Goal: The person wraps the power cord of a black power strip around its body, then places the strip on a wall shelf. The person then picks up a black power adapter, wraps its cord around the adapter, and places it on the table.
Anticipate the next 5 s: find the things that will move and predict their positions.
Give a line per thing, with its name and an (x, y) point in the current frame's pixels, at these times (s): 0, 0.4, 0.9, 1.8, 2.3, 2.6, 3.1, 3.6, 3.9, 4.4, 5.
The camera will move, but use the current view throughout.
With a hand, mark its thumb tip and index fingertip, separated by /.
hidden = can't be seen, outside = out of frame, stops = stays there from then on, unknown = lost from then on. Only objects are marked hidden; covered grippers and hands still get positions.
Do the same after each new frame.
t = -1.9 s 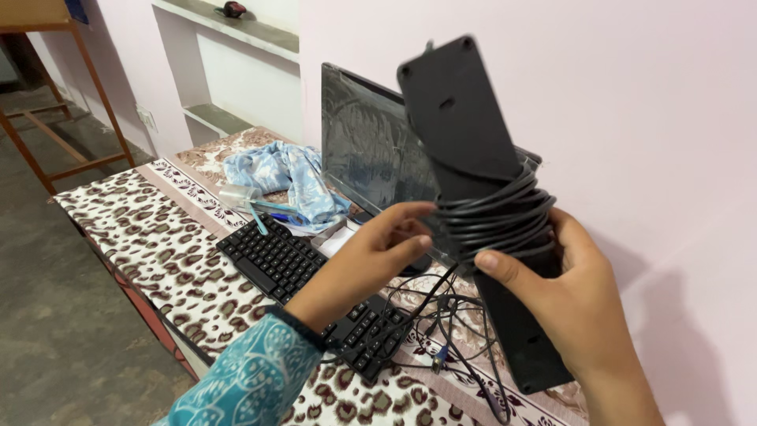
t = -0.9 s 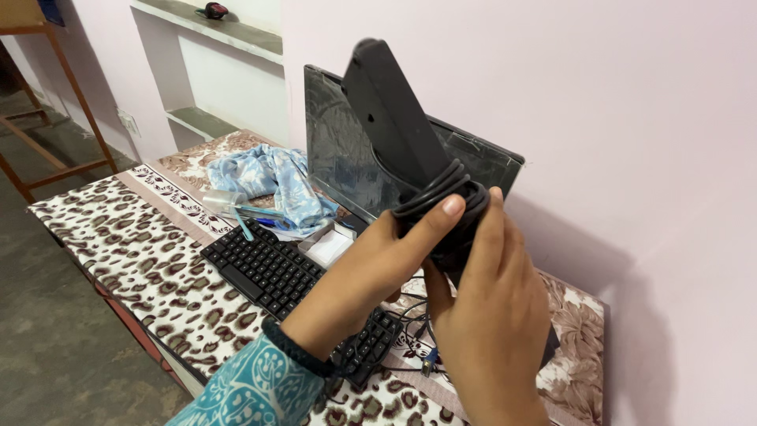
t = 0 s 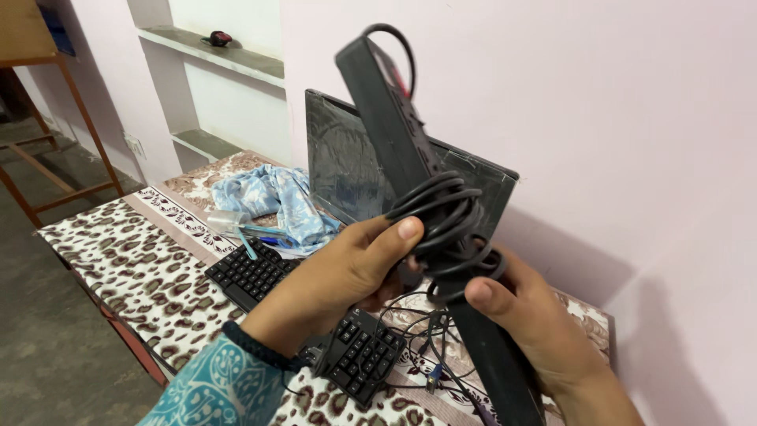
black power strip with cord: (444, 231) (509, 203) (472, 241) (404, 258) (365, 244) (365, 247) (401, 243) (460, 225) (417, 244) (396, 241) (365, 233)
left hand: (415, 218)/(428, 251) (402, 249)/(417, 256) (405, 261)/(415, 277) (406, 275)/(393, 317) (381, 259)/(391, 261) (356, 251)/(379, 277) (387, 264)/(389, 274) (388, 283)/(402, 289) (391, 281)/(396, 302) (386, 270)/(389, 291) (379, 258)/(380, 283)
right hand: (481, 286)/(449, 259) (519, 252)/(507, 229) (465, 276)/(481, 261) (417, 323)/(457, 241) (381, 334)/(414, 249) (425, 284)/(436, 238) (431, 294)/(426, 296) (463, 281)/(479, 268) (414, 301)/(457, 268) (407, 319)/(447, 260) (384, 327)/(407, 258)

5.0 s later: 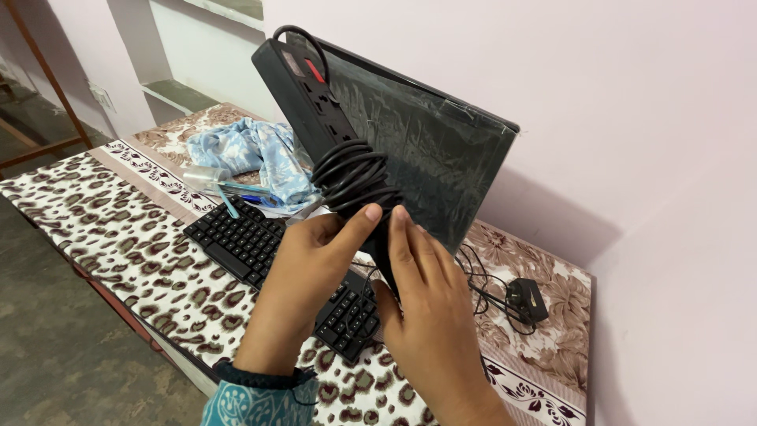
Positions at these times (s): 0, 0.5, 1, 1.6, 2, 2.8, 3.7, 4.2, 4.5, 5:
black power strip with cord: (355, 183) (344, 167) (425, 203) (469, 192) (492, 173) (452, 145) (305, 60) outside outside outside
left hand: (370, 210)/(370, 238) (350, 200)/(344, 239) (407, 241)/(413, 254) (386, 263)/(379, 265) (363, 222)/(355, 215) (377, 161)/(401, 154) (302, 112)/(283, 101) outside outside outside
right hand: (374, 283)/(400, 210) (428, 237)/(452, 192) (452, 256)/(415, 241) (459, 246)/(463, 223) (483, 222)/(482, 206) (429, 187)/(473, 156) (301, 146)/(365, 70) outside outside outside

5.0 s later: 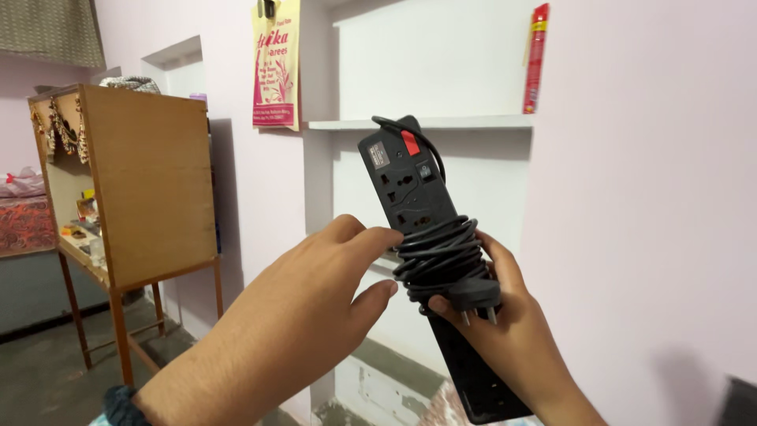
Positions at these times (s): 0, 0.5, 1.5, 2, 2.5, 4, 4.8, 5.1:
black power strip with cord: (441, 266) (357, 229) (345, 197) (332, 201) (339, 209) (356, 218) (343, 205) (343, 205)
left hand: (385, 295)/(392, 247) (282, 214)/(298, 183) (300, 188)/(312, 171) (318, 211)/(335, 192) (332, 234)/(354, 209) (359, 241)/(374, 226) (386, 221)/(398, 217) (397, 223)/(409, 218)
right hand: (429, 298)/(469, 238) (347, 256)/(388, 214) (351, 219)/(380, 198) (338, 224)/(359, 210) (354, 230)/(366, 223) (378, 245)/(385, 234) (407, 227)/(414, 217) (413, 233)/(420, 220)

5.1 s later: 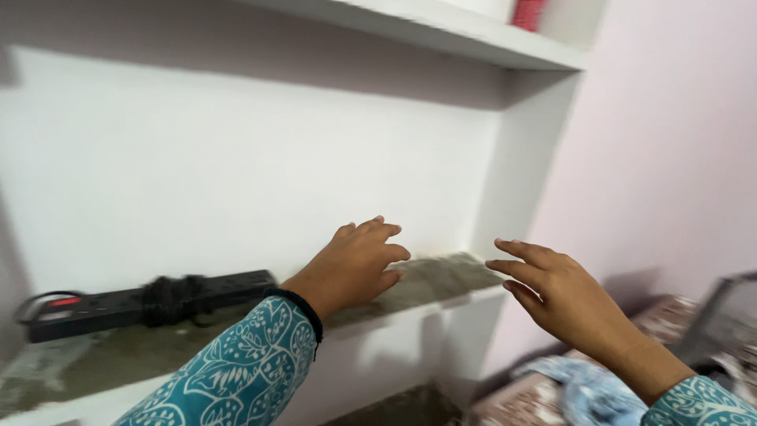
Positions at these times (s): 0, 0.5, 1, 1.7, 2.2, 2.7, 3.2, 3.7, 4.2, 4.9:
black power adapter with thin cord: hidden hidden hidden (677, 311) (677, 311) (677, 311) (677, 311) (677, 311) (677, 311) (627, 315)
left hand: (396, 279)/(401, 260) (666, 363)/(663, 338) outside outside outside outside outside (730, 275)/(719, 275) (724, 299)/(708, 298) (712, 312)/(695, 309)
right hand: (511, 289)/(487, 263) outside outside outside outside outside outside outside (685, 294)/(672, 293) (639, 323)/(625, 314)

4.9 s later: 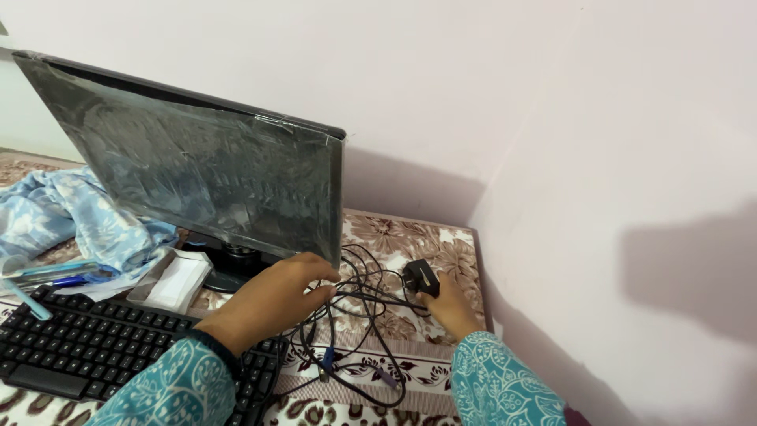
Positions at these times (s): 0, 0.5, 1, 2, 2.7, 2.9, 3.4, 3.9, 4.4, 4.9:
black power adapter with thin cord: (421, 279) (426, 287) (449, 186) outside (293, 205) (290, 179) outside outside (377, 181) (336, 194)
left hand: (332, 292)/(338, 278) (312, 292)/(317, 280) (360, 275)/(367, 232) (283, 188)/(279, 200) outside/(323, 17) outside (268, 4)/(349, 51) (318, 206)/(309, 217) (296, 142)/(301, 175) (331, 34)/(363, 66)
right hand: (418, 296)/(431, 281) (428, 291)/(438, 294) (462, 199)/(463, 197) outside (332, 223)/(314, 168) (333, 201)/(320, 148) outside outside (395, 215)/(372, 139) (367, 222)/(361, 169)

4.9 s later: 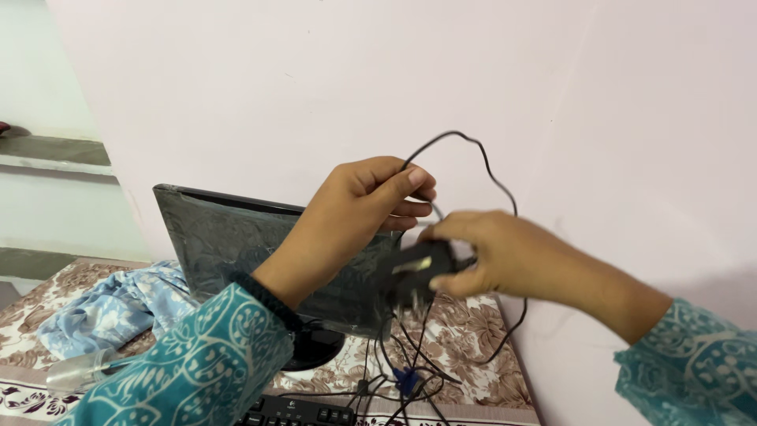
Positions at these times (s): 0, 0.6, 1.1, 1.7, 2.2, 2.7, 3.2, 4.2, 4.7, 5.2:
black power adapter with thin cord: (416, 272) (449, 215) (532, 191) (550, 159) (569, 114) (512, 113) (512, 237) (420, 300) (351, 270) (255, 131)
black cable with blue VGA connector: (406, 381) (429, 359) (431, 345) (423, 354) (408, 343) (439, 347) (403, 343) (430, 362) (446, 357) (526, 400)
left hand: (414, 174)/(428, 186) (435, 379)/(417, 317) (414, 346)/(420, 327) (411, 368)/(431, 347) (397, 349)/(398, 327) (441, 343)/(420, 307) (406, 297)/(401, 306) (438, 326)/(416, 275) (374, 281)/(364, 269) (267, 116)/(257, 123)
right hand: (437, 290)/(421, 250) (468, 234)/(463, 196) (538, 210)/(552, 174) (561, 184)/(571, 145) (587, 139)/(601, 83) (539, 149)/(541, 88) (521, 263)/(516, 213) (423, 316)/(418, 291) (486, 288)/(469, 308) (534, 380)/(527, 361)

